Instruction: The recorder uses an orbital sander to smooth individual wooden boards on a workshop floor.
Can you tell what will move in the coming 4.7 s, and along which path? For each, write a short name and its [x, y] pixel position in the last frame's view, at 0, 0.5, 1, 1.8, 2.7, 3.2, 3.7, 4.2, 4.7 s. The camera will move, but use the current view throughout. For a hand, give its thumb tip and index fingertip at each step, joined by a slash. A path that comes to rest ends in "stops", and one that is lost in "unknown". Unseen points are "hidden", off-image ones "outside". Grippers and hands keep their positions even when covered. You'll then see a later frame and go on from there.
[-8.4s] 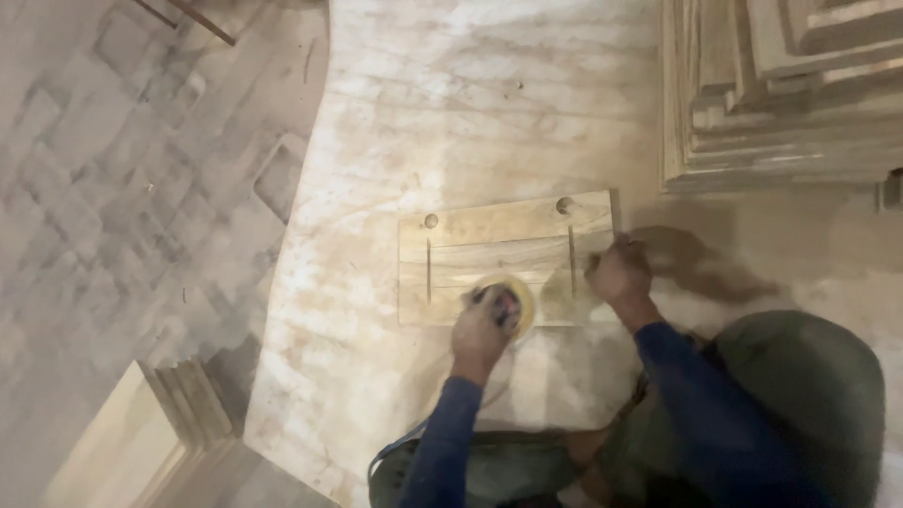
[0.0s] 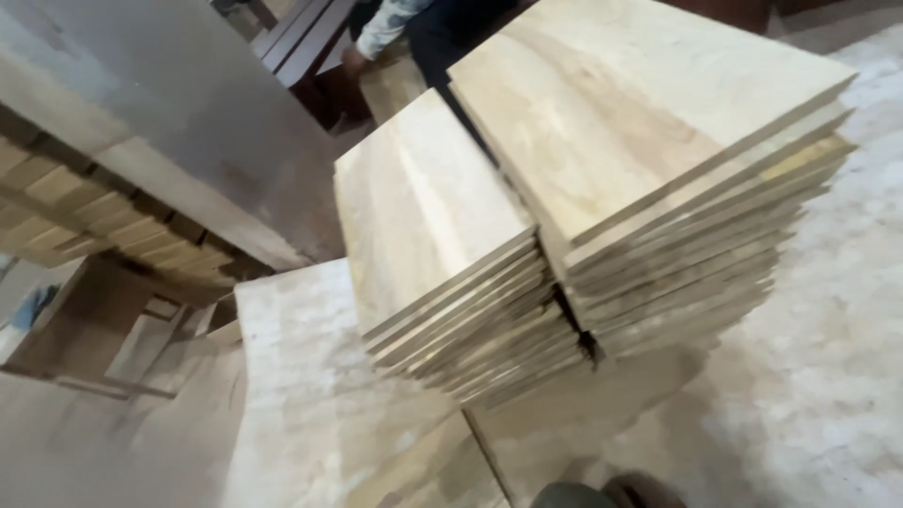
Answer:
orbital sander with yellow pad: hidden hidden hidden outside outside outside [419, 501] outside outside

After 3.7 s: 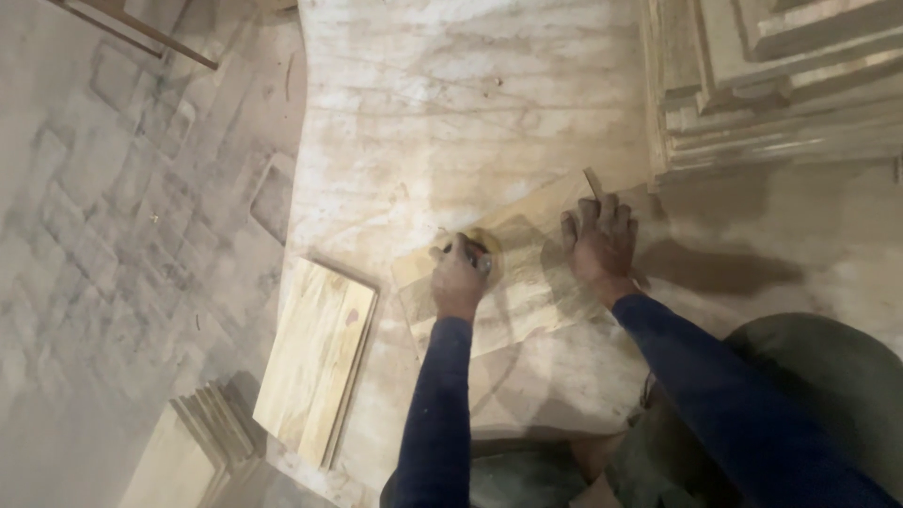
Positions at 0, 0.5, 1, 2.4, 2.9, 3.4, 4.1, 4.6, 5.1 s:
orbital sander with yellow pad: [474, 257] [430, 288] [474, 269] [404, 278] [444, 346] [516, 341] [495, 353] [470, 354] [417, 329]
left hand: [486, 260]/[467, 244] [442, 283]/[419, 274] [482, 270]/[462, 251] [410, 269]/[393, 267] [455, 351]/[440, 336] [528, 348]/[523, 330] [508, 361]/[497, 339] [482, 361]/[468, 339] [430, 327]/[406, 318]
right hand: [564, 218]/[582, 206] [565, 217]/[582, 207] [565, 217]/[583, 208] [568, 217]/[579, 209] [570, 233]/[580, 214] [585, 243]/[598, 233] [575, 251]/[584, 244] [586, 247]/[591, 244] [575, 252]/[583, 247]

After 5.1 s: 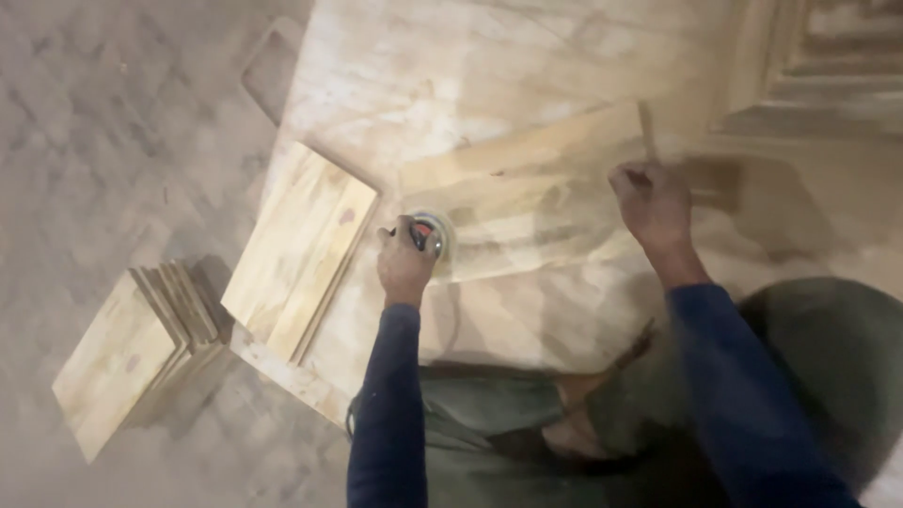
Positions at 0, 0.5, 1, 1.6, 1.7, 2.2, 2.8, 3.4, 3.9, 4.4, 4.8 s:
orbital sander with yellow pad: [423, 237] [418, 186] [614, 106] [395, 181] [399, 173] [603, 104] [663, 219] [648, 130] [554, 259] [434, 259] [629, 229]
left hand: [437, 236]/[413, 224] [438, 175]/[418, 173] [636, 106]/[621, 82] [415, 166]/[387, 163] [416, 164]/[387, 157] [622, 106]/[613, 80] [680, 236]/[683, 188] [672, 136]/[664, 94] [570, 271]/[559, 243] [453, 265]/[432, 246] [640, 244]/[637, 207]
right hand: [615, 175]/[622, 172] [613, 156]/[618, 138] [805, 95]/[786, 87] [763, 107]/[723, 111] [775, 119]/[734, 106] [866, 110]/[834, 105] outside outside outside outside outside

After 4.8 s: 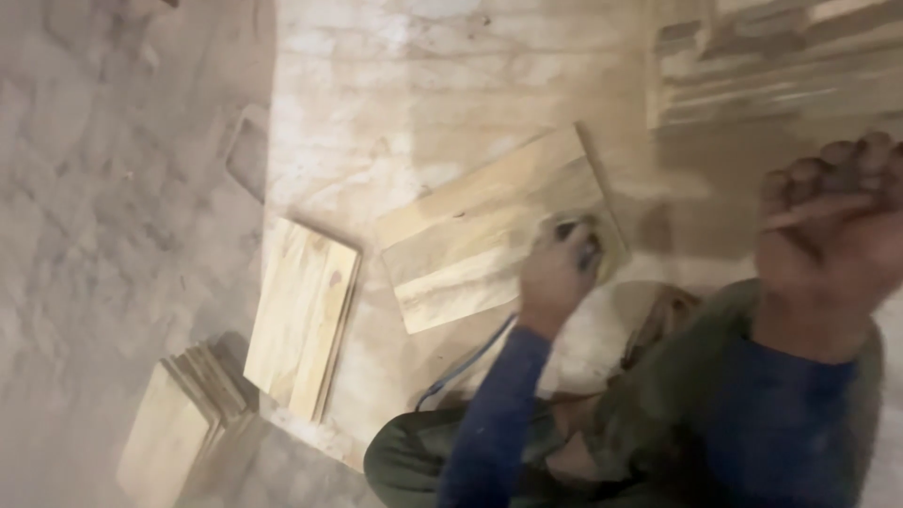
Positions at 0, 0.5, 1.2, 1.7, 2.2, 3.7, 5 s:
orbital sander with yellow pad: [580, 246] [419, 273] [579, 183] [404, 241] [550, 152] [579, 140] [596, 256]
left hand: [593, 258]/[584, 224] [436, 276]/[411, 257] [606, 187]/[570, 152] [415, 235]/[387, 221] [573, 147]/[555, 124] [599, 145]/[586, 113] [606, 262]/[600, 220]
right hand: [895, 167]/[860, 186] [842, 181]/[834, 176] outside/[868, 172] [863, 163]/[827, 181] [865, 150]/[827, 173] [883, 138]/[837, 153] [811, 133]/[772, 147]

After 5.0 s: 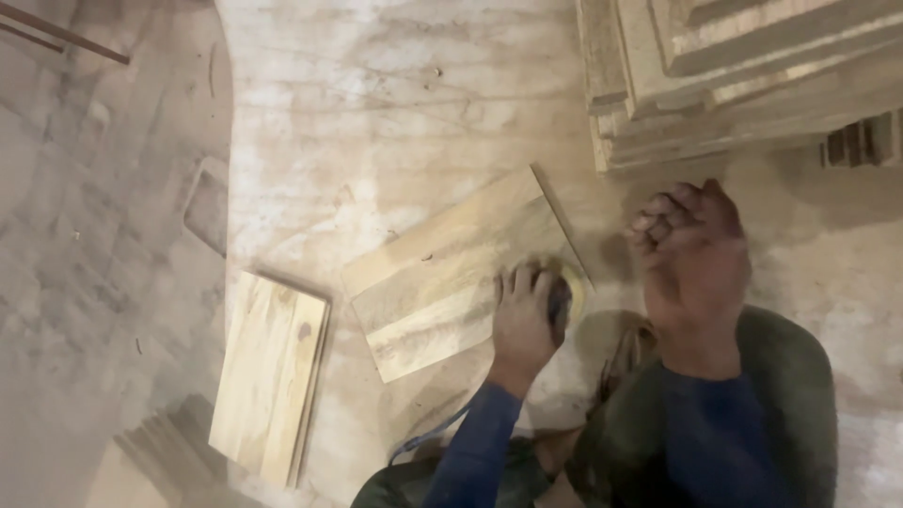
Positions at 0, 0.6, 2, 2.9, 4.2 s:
orbital sander with yellow pad: [553, 296] [480, 245] [395, 256] [352, 277] [387, 252]
left hand: [563, 301]/[553, 262] [499, 248]/[477, 223] [405, 249]/[378, 247] [360, 264]/[337, 265] [400, 242]/[373, 234]
right hand: [713, 184]/[684, 197] [713, 177]/[688, 194] [688, 187]/[661, 200] [661, 193]/[638, 218] [650, 198]/[624, 210]

